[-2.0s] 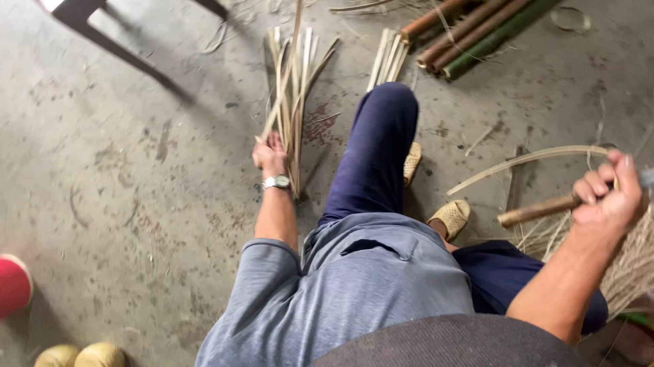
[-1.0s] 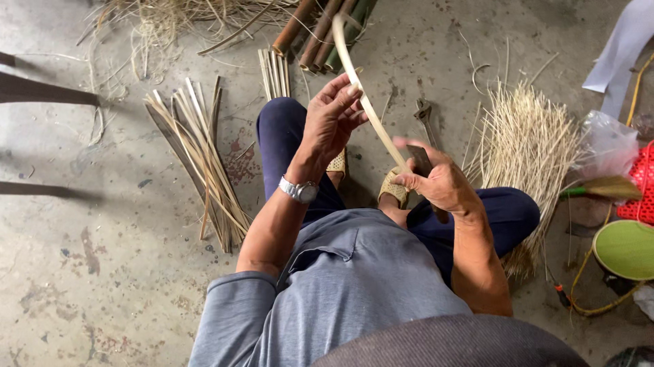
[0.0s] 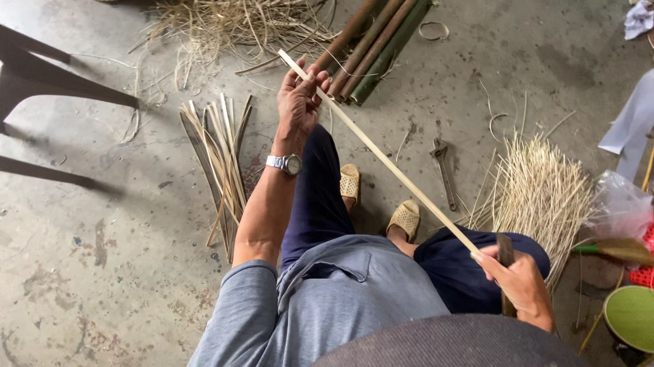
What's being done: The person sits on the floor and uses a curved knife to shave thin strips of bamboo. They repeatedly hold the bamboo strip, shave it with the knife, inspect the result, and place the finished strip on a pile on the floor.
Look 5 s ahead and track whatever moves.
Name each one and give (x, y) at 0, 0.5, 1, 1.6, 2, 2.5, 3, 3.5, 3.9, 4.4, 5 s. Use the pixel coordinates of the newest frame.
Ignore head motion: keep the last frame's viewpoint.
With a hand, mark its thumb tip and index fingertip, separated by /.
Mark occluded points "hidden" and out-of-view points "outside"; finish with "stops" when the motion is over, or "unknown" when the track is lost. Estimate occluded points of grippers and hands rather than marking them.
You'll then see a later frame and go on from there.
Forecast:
wooden-handled knife: (507, 273) (535, 271) (554, 276) (561, 289) (558, 274) (496, 265) (473, 284) (455, 291) (455, 289) (454, 297) (453, 306)
long pale bamboo strip: (380, 155) (393, 166) (404, 172) (421, 171) (444, 198) (438, 178) (433, 193) (432, 202) (431, 199) (428, 195) (417, 191)
left hand: (307, 73)/(302, 60) (297, 71)/(291, 57) (286, 69)/(294, 61) (279, 66)/(294, 72) (405, 134)/(410, 108) (446, 221)/(459, 208) (421, 243)/(434, 237) (421, 272)/(433, 259) (425, 272)/(437, 259) (429, 281)/(441, 267) (434, 291)/(444, 277)
right hand: (477, 256)/(477, 259) (511, 263)/(507, 258) (540, 259)/(534, 255) (564, 262)/(560, 276) (531, 245)/(540, 247) (529, 244)/(492, 218) (472, 272)/(463, 253) (437, 288)/(444, 270) (439, 289)/(444, 269) (435, 289)/(445, 279) (437, 300)/(446, 289)

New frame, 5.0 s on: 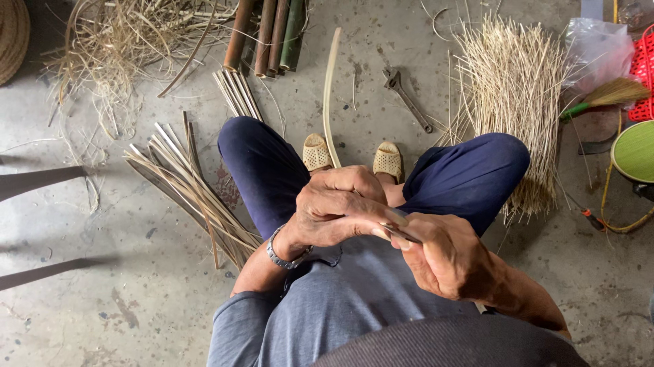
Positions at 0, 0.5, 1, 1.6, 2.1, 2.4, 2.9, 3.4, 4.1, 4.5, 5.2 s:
wooden-handled knife: (414, 240) (419, 257) (421, 247) (406, 223) (401, 211) (404, 209) (417, 222) (426, 218) (429, 213) (430, 205) (420, 198)
long pale bamboo strip: (330, 141) (317, 134) (316, 141) (315, 147) (322, 154) (331, 144) (332, 143) (335, 142) (334, 120) (350, 117) (319, 134)
left hand: (381, 236)/(386, 218) (385, 254)/(383, 236) (388, 249)/(383, 236) (382, 229)/(379, 219) (382, 215)/(377, 207) (379, 209)/(373, 201) (375, 204)/(377, 174) (383, 203)/(386, 146) (368, 200)/(370, 129) (372, 187)/(375, 141) (378, 182)/(373, 174)
right hand: (399, 239)/(400, 226) (406, 253)/(408, 239) (413, 263)/(414, 244) (405, 244)/(416, 238) (398, 228)/(399, 206) (395, 223)/(393, 203) (394, 213)/(382, 187) (400, 210)/(392, 177) (406, 203)/(387, 197) (406, 191)/(389, 188) (392, 189)/(394, 145)

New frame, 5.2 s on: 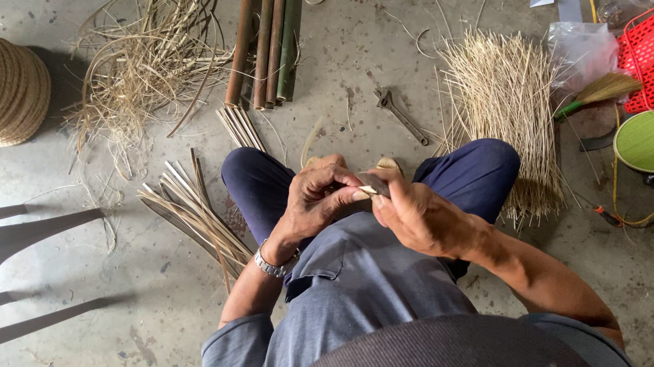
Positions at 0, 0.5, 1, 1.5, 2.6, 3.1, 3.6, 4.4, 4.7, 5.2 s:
wooden-handled knife: (404, 209) (410, 214) (406, 213) (404, 223) (416, 196) (416, 196) (414, 197) (433, 225) hidden hidden
long pale bamboo strip: (305, 158) (293, 165) (284, 156) (320, 150) (331, 164) (329, 166) (329, 167) (326, 163) (333, 168) (333, 170)
left hand: (364, 197)/(359, 191) (363, 202)/(357, 197) (356, 188)/(352, 183) (349, 206)/(344, 187) outside unknown
right hand: (379, 203)/(372, 162) (381, 212)/(387, 179) (384, 193)/(359, 172) (385, 209)/(372, 211) (400, 166)/(391, 164) (400, 165)/(393, 165) (400, 166)/(393, 166) (407, 209)/(398, 219) (409, 299)/(406, 310) (385, 344)/(384, 353)

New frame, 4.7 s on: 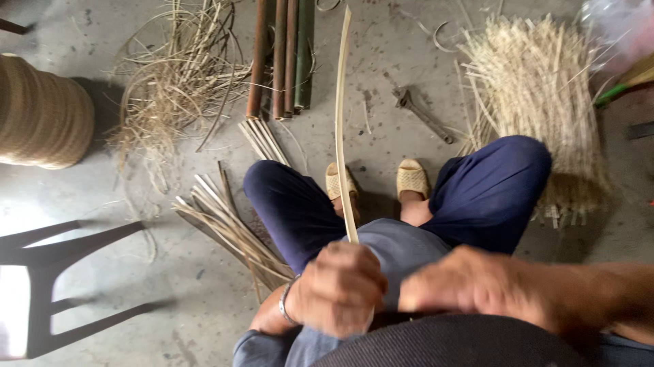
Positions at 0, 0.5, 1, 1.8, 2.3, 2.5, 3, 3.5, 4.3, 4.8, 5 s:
wooden-handled knife: hidden hidden hidden (416, 202) (425, 192) (439, 230) (410, 198) (396, 162) (396, 183) (394, 170) (393, 160)
long pale bamboo strip: (341, 173) (341, 175) (332, 178) (343, 221) (365, 238) (374, 244) (375, 229) (369, 211) (373, 205) stops
left hand: (362, 317)/(369, 309) (335, 336)/(357, 335) (346, 339)/(367, 334) (360, 290)/(373, 271) (372, 244)/(367, 229) (379, 246)/(373, 232) (376, 239)/(368, 226) (369, 209)/(362, 203) (369, 196)/(364, 192) (367, 191)/(363, 187) (365, 185)/(361, 183)
right hand: (426, 309)/(424, 320) (398, 358)/outside (397, 347)/(397, 357) (382, 185)/(377, 194) (422, 181)/(392, 177) (400, 249)/(393, 233) (379, 201)/(387, 206) (371, 147)/(377, 151) (368, 177)/(375, 180) (366, 157)/(373, 161) (366, 140)/(372, 145)

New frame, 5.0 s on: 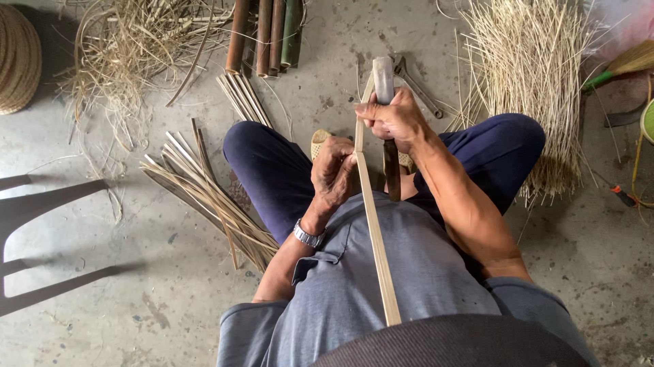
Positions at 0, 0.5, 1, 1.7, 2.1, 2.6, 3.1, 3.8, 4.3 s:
wooden-handled knife: (388, 131) (392, 143) (389, 130) (384, 141) (389, 142) (387, 144) (381, 145) stops
long pale bamboo strip: (364, 178) (367, 179) (370, 181) (367, 184) (370, 182) (369, 187) (367, 186) (366, 187) (365, 194)
right hand: (361, 106)/(367, 112) (359, 131)/(367, 135) (362, 107)/(370, 115) (356, 120)/(361, 124) (364, 126)/(368, 130) (363, 124)/(367, 129) (353, 132)/(358, 133) (354, 134)/(358, 134) (349, 138)/(354, 135)

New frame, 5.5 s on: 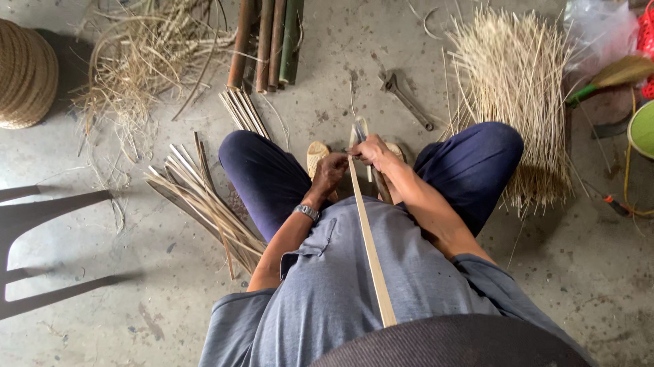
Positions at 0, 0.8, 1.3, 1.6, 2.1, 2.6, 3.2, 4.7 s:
wooden-handled knife: (372, 163) (370, 165) (366, 157) (369, 158) (380, 155) (367, 146) (410, 140) (499, 107)
long pale bamboo strip: (361, 204) (360, 199) (359, 194) (361, 198) (356, 109) (287, 94) (279, 97) (314, 97)
left hand: (351, 159)/(353, 152) (350, 157)/(352, 148) (348, 158)/(353, 150) (351, 159)/(357, 150) (339, 128)/(344, 135) (335, 116)/(337, 120) (230, 75)/(235, 78) (155, 126)/(155, 114)
right hand: (343, 147)/(346, 149) (338, 145)/(344, 152) (340, 146)/(344, 150) (345, 146)/(349, 151) (355, 123)/(359, 129) (343, 123)/(348, 130) (393, 125)/(398, 125) (477, 88)/(479, 86)

